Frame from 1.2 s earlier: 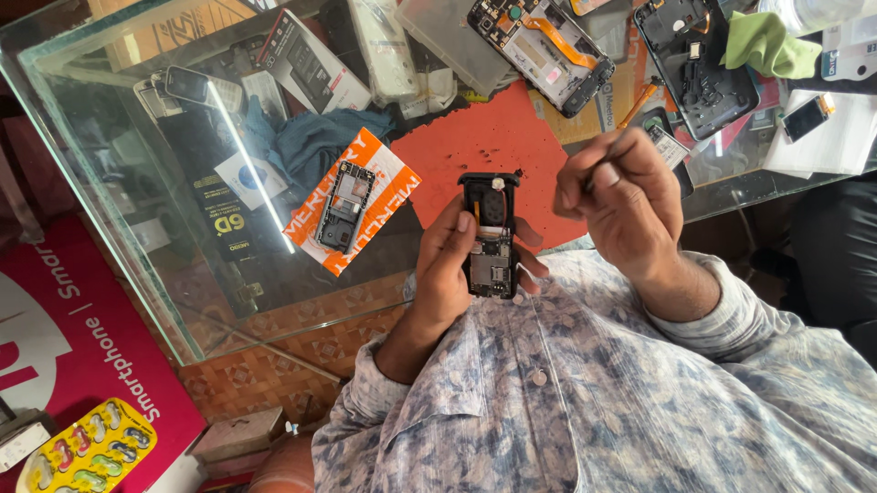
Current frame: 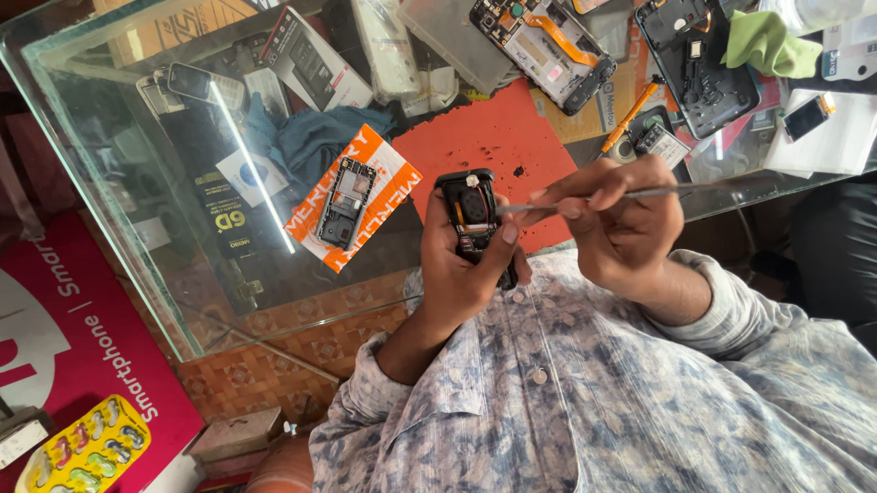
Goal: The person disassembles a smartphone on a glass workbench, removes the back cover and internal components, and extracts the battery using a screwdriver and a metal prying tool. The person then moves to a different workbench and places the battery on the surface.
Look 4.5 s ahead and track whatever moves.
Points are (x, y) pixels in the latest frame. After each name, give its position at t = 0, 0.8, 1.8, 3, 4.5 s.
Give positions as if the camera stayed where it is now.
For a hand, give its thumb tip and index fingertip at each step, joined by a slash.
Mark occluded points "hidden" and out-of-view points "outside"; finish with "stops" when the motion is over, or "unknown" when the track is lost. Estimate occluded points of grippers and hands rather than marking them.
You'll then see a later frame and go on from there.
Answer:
black phone housing: (474, 223) (484, 226) (499, 234) (463, 207) (486, 153)
phone circuit board with attached display: (478, 241) (486, 242) (494, 251) (500, 189) (465, 192)
metal prying tool: (603, 197) (649, 239) (611, 142) (511, 162) (552, 141)
left hand: (510, 230)/(487, 200) (451, 232)/(483, 165) (437, 237)/(514, 186) (467, 199)/(454, 161) (466, 197)/(458, 181)
right hand: (571, 198)/(605, 190) (562, 199)/(583, 205) (569, 187)/(575, 163) (508, 197)/(502, 191) (556, 161)/(554, 134)

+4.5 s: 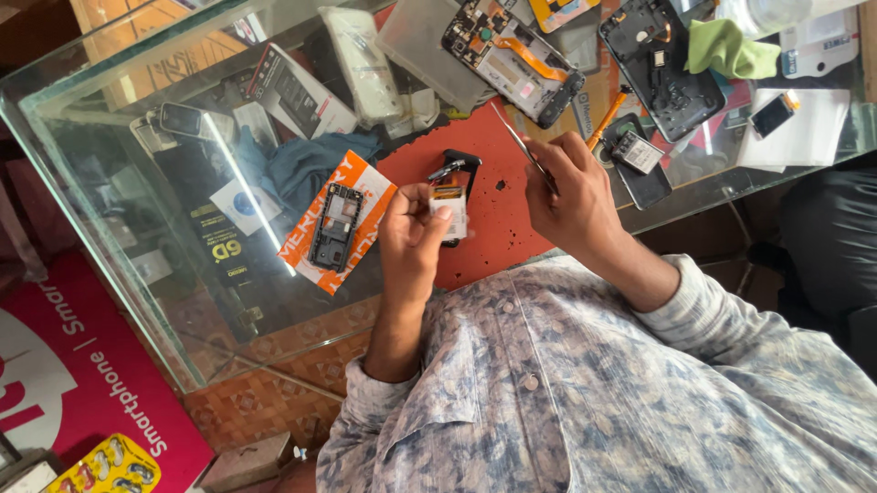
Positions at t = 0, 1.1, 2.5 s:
phone circuit board with attached display: (447, 205) (467, 199) (585, 186)
metal prying tool: (526, 151) (499, 151) hidden
small black LCD with orange connector: (773, 114) (764, 121) (632, 168)
left hand: (447, 211)/(439, 195) (461, 196)/(466, 181) (443, 209)/(454, 194)
right hand: (532, 170)/(527, 144) (747, 138)/(767, 139) (607, 184)/(604, 174)

